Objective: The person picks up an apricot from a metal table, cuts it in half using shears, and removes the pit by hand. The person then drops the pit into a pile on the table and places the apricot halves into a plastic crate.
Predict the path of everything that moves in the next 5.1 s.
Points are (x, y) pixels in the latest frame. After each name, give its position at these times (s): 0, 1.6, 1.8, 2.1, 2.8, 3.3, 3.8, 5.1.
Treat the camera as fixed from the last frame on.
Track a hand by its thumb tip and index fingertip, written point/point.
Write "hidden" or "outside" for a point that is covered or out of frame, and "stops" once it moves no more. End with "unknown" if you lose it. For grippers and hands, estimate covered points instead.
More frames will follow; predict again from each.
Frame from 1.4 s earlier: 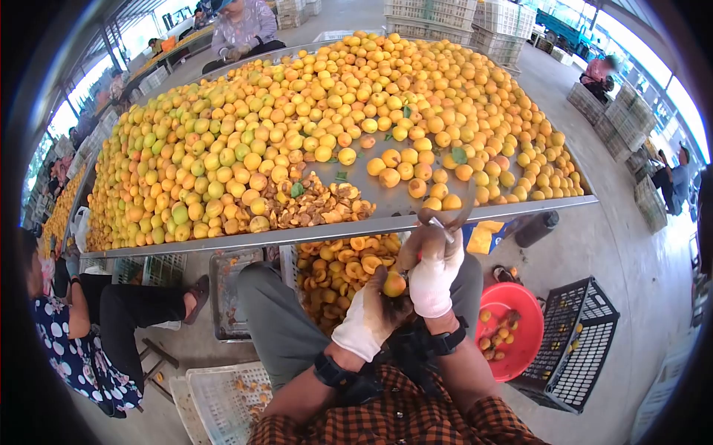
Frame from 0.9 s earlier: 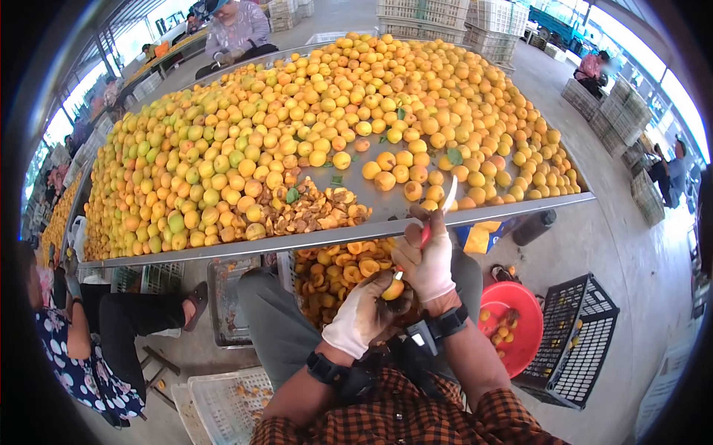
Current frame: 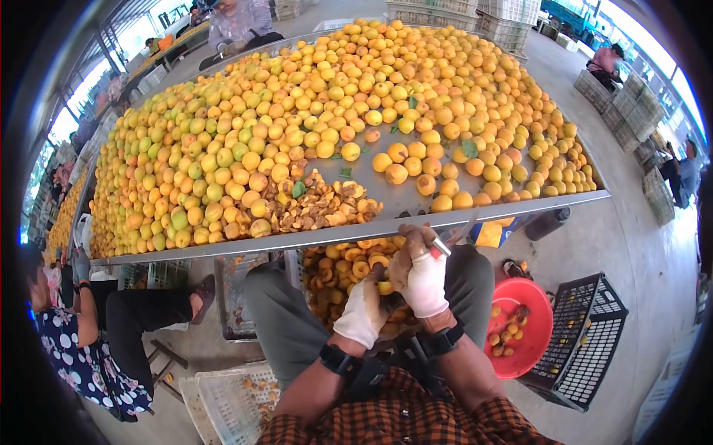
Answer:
red-handled metal cutting tool: (437, 247) (408, 246) (412, 245) (438, 240) (459, 242) (457, 253) (417, 265) (464, 248)
yellow-green apricot: (385, 286) (337, 261) (353, 268) (379, 282) (393, 287) (392, 297) (385, 268) hidden
orange apricot: (397, 174) (397, 174) (397, 174) (397, 174) (397, 174) (397, 174) (397, 174) (419, 205)
left hand: (374, 264)/(388, 267) (330, 253)/(345, 251) (337, 256)/(356, 256) (363, 270)/(385, 268) (384, 275)/(395, 270) (387, 276)/(400, 279) (385, 276)/(390, 263) (415, 223)/(416, 185)
right hand: (413, 232)/(401, 231) (377, 239)/(372, 240) (387, 231)/(381, 231) (416, 224)/(409, 220) (434, 226)/(423, 224) (431, 238)/(419, 239) (397, 272)/(395, 263) (440, 249)/(436, 235)

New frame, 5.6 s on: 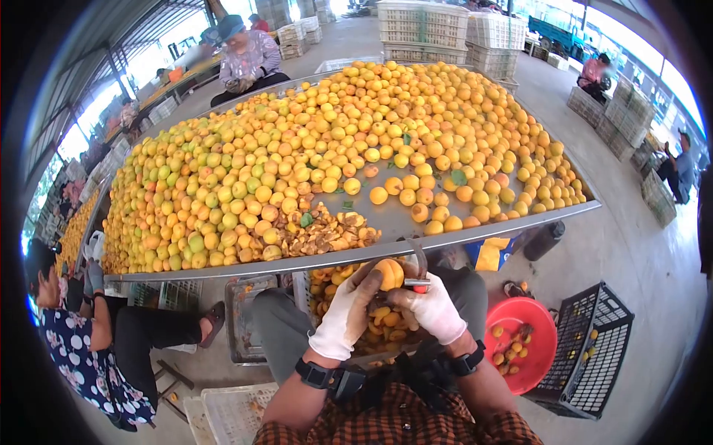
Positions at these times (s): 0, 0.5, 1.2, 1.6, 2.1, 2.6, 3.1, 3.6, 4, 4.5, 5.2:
red-handled metal cutting tool: (420, 284) (399, 297) (404, 296) (411, 297) (415, 300) (420, 300) (419, 306) (422, 307) (421, 305) (420, 316) (463, 260)
orange apricot: (388, 274) (370, 275) (385, 279) (393, 280) (399, 283) (405, 278) (399, 292) (400, 293) (402, 294) (399, 306) (399, 309)
left hand: (373, 272)/(386, 260) (352, 274)/(373, 267) (363, 279)/(395, 274) (370, 279)/(400, 275) (379, 282)/(404, 279) (396, 283)/(404, 273) (403, 297)/(405, 274) (403, 305)/(409, 283) (401, 299)/(404, 278) (399, 315)/(404, 293) (378, 288)/(411, 296)
right hand: (391, 296)/(389, 273) (397, 309)/(402, 283) (399, 312)/(408, 297) (403, 315)/(413, 299) (406, 316)/(415, 302) (409, 314)/(411, 301) (415, 314)/(414, 304) (414, 316)/(409, 310) (413, 316)/(406, 312) (415, 327)/(411, 320) (467, 245)/(452, 241)

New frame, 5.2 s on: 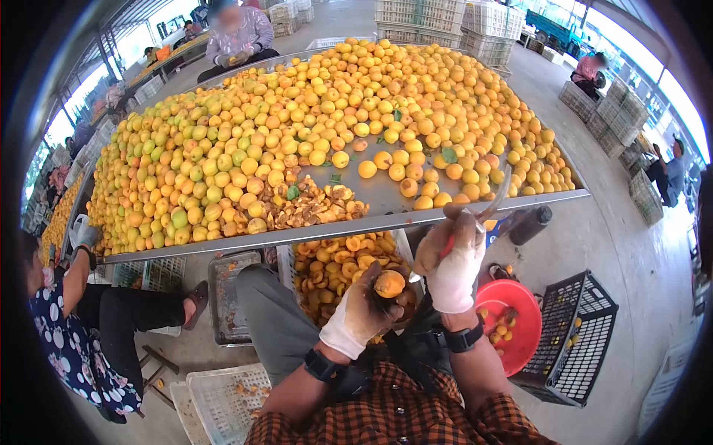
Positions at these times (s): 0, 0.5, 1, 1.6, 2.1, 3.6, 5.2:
red-handled metal cutting tool: (459, 231) (443, 230) (425, 231) (408, 222) (415, 226) (376, 244) hidden
orange apricot: (389, 284) (390, 285) (391, 286) (368, 260) (367, 267) (356, 254) hidden
left hand: (368, 261)/(401, 270) (369, 270)/(395, 267) (392, 278)/(402, 270) (347, 245)/(359, 248) (352, 259)/(372, 257) (301, 206)/(302, 195) (317, 278)/(316, 272)
right hand: (463, 216)/(447, 211) (438, 224)/(425, 219) (425, 214)/(410, 218) (386, 211)/(385, 211) (394, 208)/(389, 208) (361, 250)/(362, 243) (350, 268)/(351, 266)

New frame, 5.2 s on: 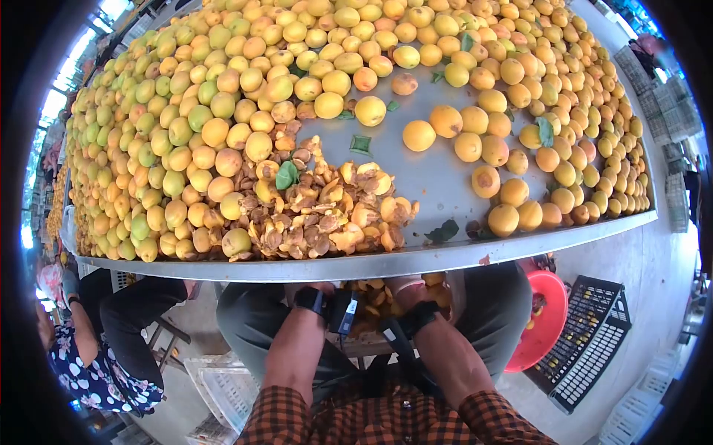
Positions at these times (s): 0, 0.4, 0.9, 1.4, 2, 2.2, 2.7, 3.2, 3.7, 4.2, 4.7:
red-handled metal cutting tool: hidden hidden hidden (425, 303) (521, 337) (553, 334) (498, 379) (503, 402) (489, 385) (455, 380) (461, 389)
yellow-orange apricot: (485, 181) (485, 181) (485, 181) (485, 181) (488, 183) (504, 212) (465, 355) (461, 371) (429, 353) (435, 349) (443, 362)
left hand: (332, 253)/(330, 242) (322, 270)/(321, 263) (341, 281)/(338, 266) (395, 329)/(403, 318) (499, 199)/(493, 164) (512, 249)/(510, 198) (447, 399)/(435, 334) (452, 407)/(459, 368) (417, 385)/(441, 348) (414, 374)/(448, 354) (439, 395)/(449, 354)
right hand: (375, 260)/(377, 253) (393, 248)/(391, 245) (394, 260)/(400, 249) (412, 296)/(395, 293) (506, 341)/(498, 323) (541, 332)/(535, 312) (457, 392)/(491, 344) (459, 419)/(458, 401) (467, 403)/(502, 353) (443, 389)/(463, 378) (444, 400)/(452, 384)

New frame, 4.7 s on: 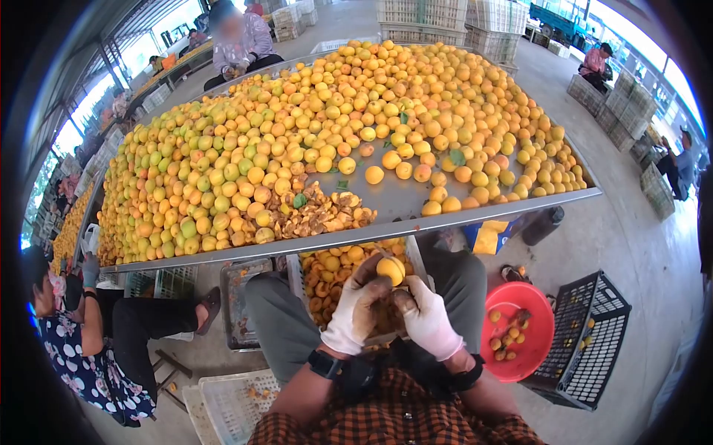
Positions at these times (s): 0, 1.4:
red-handled metal cutting tool: (405, 287) (457, 262)
yellow-orange apricot: (390, 271) (383, 294)
left hand: (386, 281)/(390, 260) (377, 296)/(388, 282)
right hand: (395, 296)/(399, 285) (451, 256)/(437, 252)

